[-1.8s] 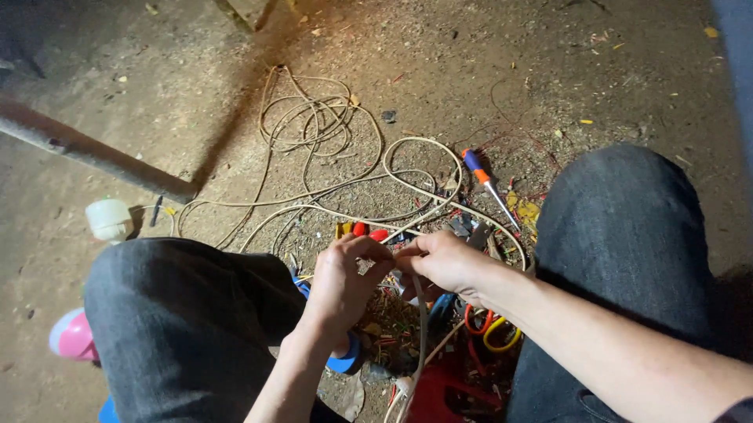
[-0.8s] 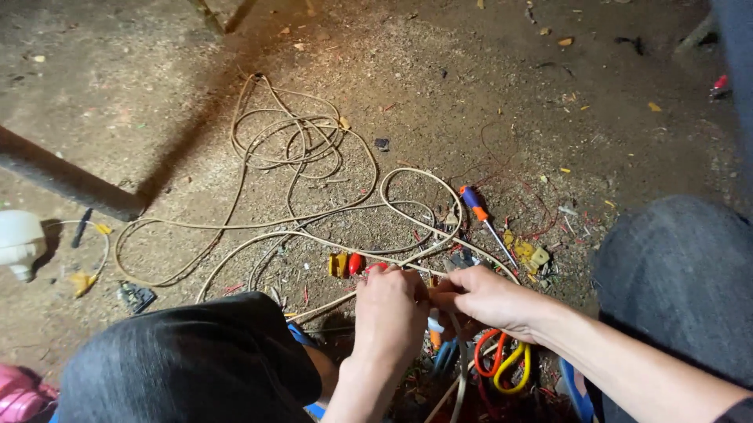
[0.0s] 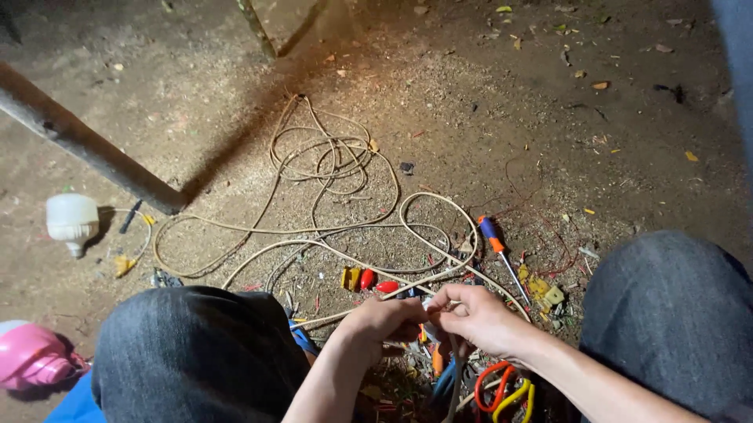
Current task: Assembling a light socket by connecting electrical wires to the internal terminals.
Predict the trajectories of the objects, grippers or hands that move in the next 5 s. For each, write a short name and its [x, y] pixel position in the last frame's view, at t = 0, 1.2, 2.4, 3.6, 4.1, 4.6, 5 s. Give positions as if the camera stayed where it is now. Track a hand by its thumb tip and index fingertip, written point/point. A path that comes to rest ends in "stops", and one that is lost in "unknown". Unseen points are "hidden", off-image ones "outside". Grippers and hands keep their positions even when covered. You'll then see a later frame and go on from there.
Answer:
white light socket: [433, 320] [439, 332] [447, 326] [433, 293] [436, 300] stops
beige electrical cable: [458, 367] [466, 376] [464, 362] [464, 348] stops
left hand: [423, 313]/[422, 322] [429, 319]/[436, 332] [431, 301]/[430, 303] [451, 311]/[439, 275] [451, 299]/[434, 275] [456, 292]/[440, 278] [460, 291]/[442, 277]
right hand: [441, 320]/[431, 317] [445, 328]/[437, 326] [442, 300]/[438, 296] [441, 287]/[440, 285] [446, 283]/[448, 280] [444, 289]/[447, 286] [445, 291]/[450, 289]

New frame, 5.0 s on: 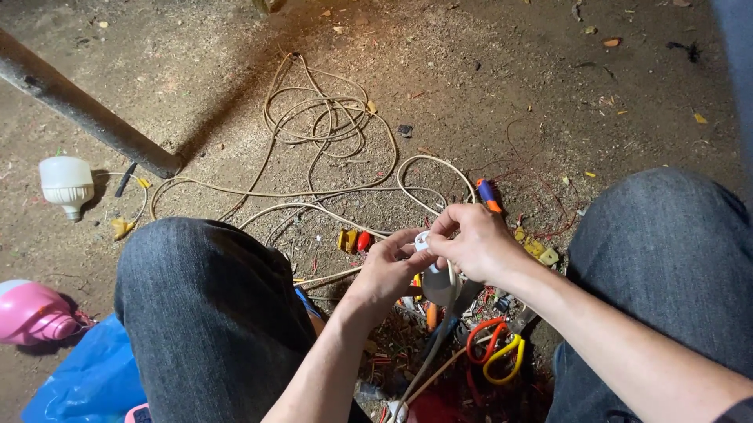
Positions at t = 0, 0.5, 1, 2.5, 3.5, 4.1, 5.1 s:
white light socket: [429, 256] [429, 255] [427, 252] [418, 243] [425, 250] [437, 275] [434, 288]
beige electrical cable: [453, 296] [454, 296] [452, 294] [452, 292] [456, 294] [456, 307] [463, 326]
left hand: [449, 241]/[432, 232] [446, 247]/[427, 231] [450, 249]/[429, 231] [437, 244]/[416, 227] [446, 250]/[425, 234] [427, 259]/[428, 256] [422, 277]/[426, 285]
right hand: [434, 243]/[440, 242] [436, 243]/[439, 242] [443, 238]/[445, 238] [430, 231]/[434, 235] [439, 235]/[436, 232] [447, 253]/[435, 253] [435, 277]/[431, 276]

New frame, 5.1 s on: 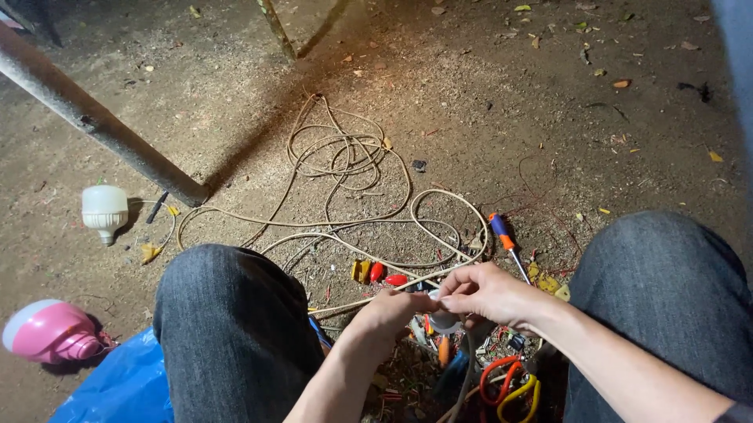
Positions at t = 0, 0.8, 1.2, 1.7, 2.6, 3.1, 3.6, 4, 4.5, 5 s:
white light socket: [444, 315] [456, 323] [452, 326] [448, 321] [452, 313] [456, 323] [454, 330] [445, 339] [459, 320] [458, 325]
beige electrical cable: [472, 355] [478, 355] [476, 356] [471, 354] [476, 351] [478, 353] [478, 364] [480, 367] [483, 358] [481, 356]
left hand: [432, 304]/[436, 311] [441, 310]/[436, 296] [443, 306]/[443, 301] [439, 303]/[432, 303] [425, 304]/[424, 299] [445, 304]/[446, 304] [442, 315]/[440, 308] [438, 330]/[436, 325] [417, 300]/[419, 299] [441, 311]/[443, 310]
right hand: [445, 304]/[440, 303] [460, 302]/[452, 311] [462, 304]/[452, 315] [451, 304]/[444, 307] [453, 302]/[451, 308] [459, 303]/[451, 309] [457, 317]/[450, 317] [451, 324]/[450, 326] [457, 306]/[456, 311] [460, 307]/[455, 314]

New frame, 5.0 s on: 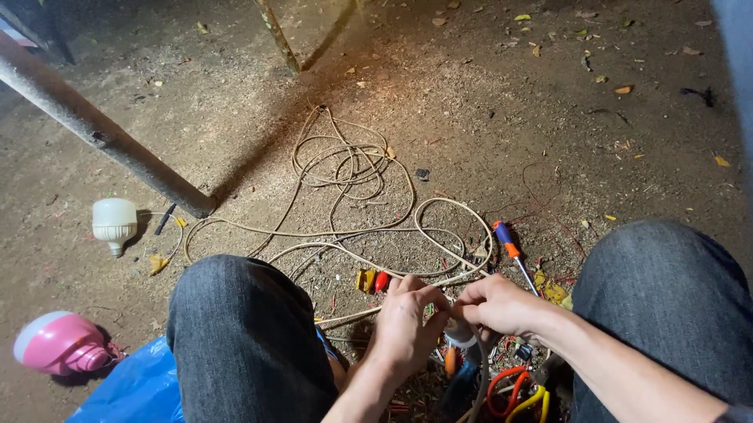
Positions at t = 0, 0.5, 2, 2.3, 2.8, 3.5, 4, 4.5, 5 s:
white light socket: [460, 333] [442, 311] [425, 269] [427, 270] [428, 270] [417, 260] stops
beige electrical cable: [484, 364] [467, 341] [453, 317] [456, 317] [460, 318] [450, 307] [445, 312] [448, 315] [453, 317]
left hand: [443, 318]/[445, 318] [423, 288]/[429, 291] [446, 275]/[429, 252] [446, 273]/[429, 253] [445, 276]/[428, 257] [439, 263]/[419, 245] [441, 264]/[421, 243] [441, 263]/[417, 239] [443, 269]/[422, 239]
right hand: [463, 314]/[457, 321] [447, 292]/[444, 295] [433, 267]/[436, 263] [438, 271]/[439, 267] [439, 270]/[439, 268] [446, 250]/[444, 252] [441, 263]/[439, 239] [431, 262]/[435, 252] [434, 266]/[440, 255]

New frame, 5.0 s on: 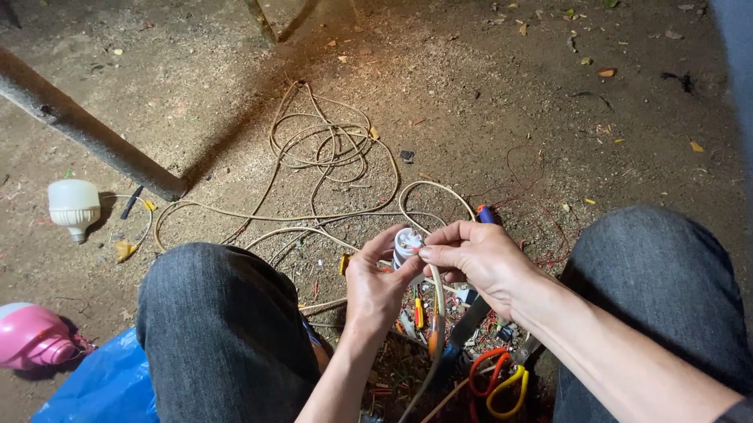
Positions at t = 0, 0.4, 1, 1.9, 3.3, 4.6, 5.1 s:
white light socket: [408, 247] [412, 250] [414, 253] [418, 256] [425, 263] stops
beige electrical cable: [440, 305] [443, 309] [449, 310] [450, 313] stops
left hand: [431, 257]/[408, 226] [431, 263]/[412, 230] [433, 267]/[415, 233] [442, 270]/[419, 238] [445, 273]/[425, 246] [447, 274]/[427, 247] [444, 278]/[420, 252]
right hand: [421, 253]/[427, 242] [425, 258]/[430, 246] [429, 260]/[436, 246] [428, 265]/[438, 246] [437, 266]/[444, 241] stops

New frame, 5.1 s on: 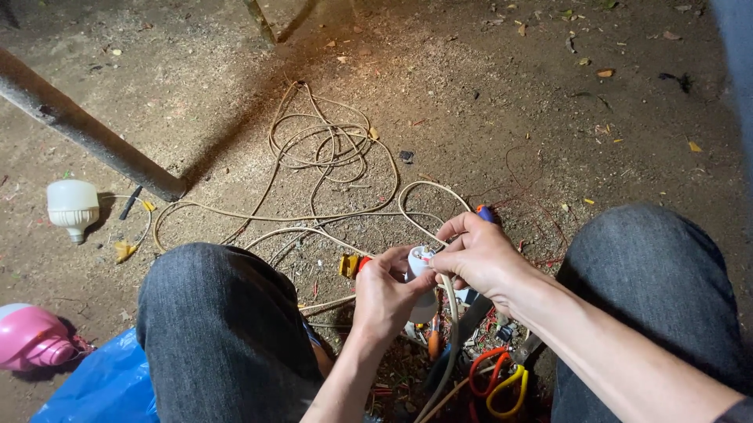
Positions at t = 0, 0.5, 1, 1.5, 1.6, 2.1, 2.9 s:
white light socket: [421, 266] [421, 264] [416, 260] [412, 259] stops
beige electrical cable: [454, 315] [456, 321] [443, 316] [435, 309] [434, 308] [437, 306] [441, 304]
left hand: [443, 278]/[419, 253] [443, 278]/[424, 246] [434, 275]/[419, 236] [434, 274]/[417, 238] [433, 274]/[415, 237] [431, 272]/[417, 236] [424, 271]/[412, 235]
right hand: [436, 269]/[445, 240] [431, 274]/[443, 245] [432, 266]/[439, 251] [433, 260]/[431, 260] [432, 260]/[430, 260] [430, 258]/[428, 260] [427, 256]/[433, 253]

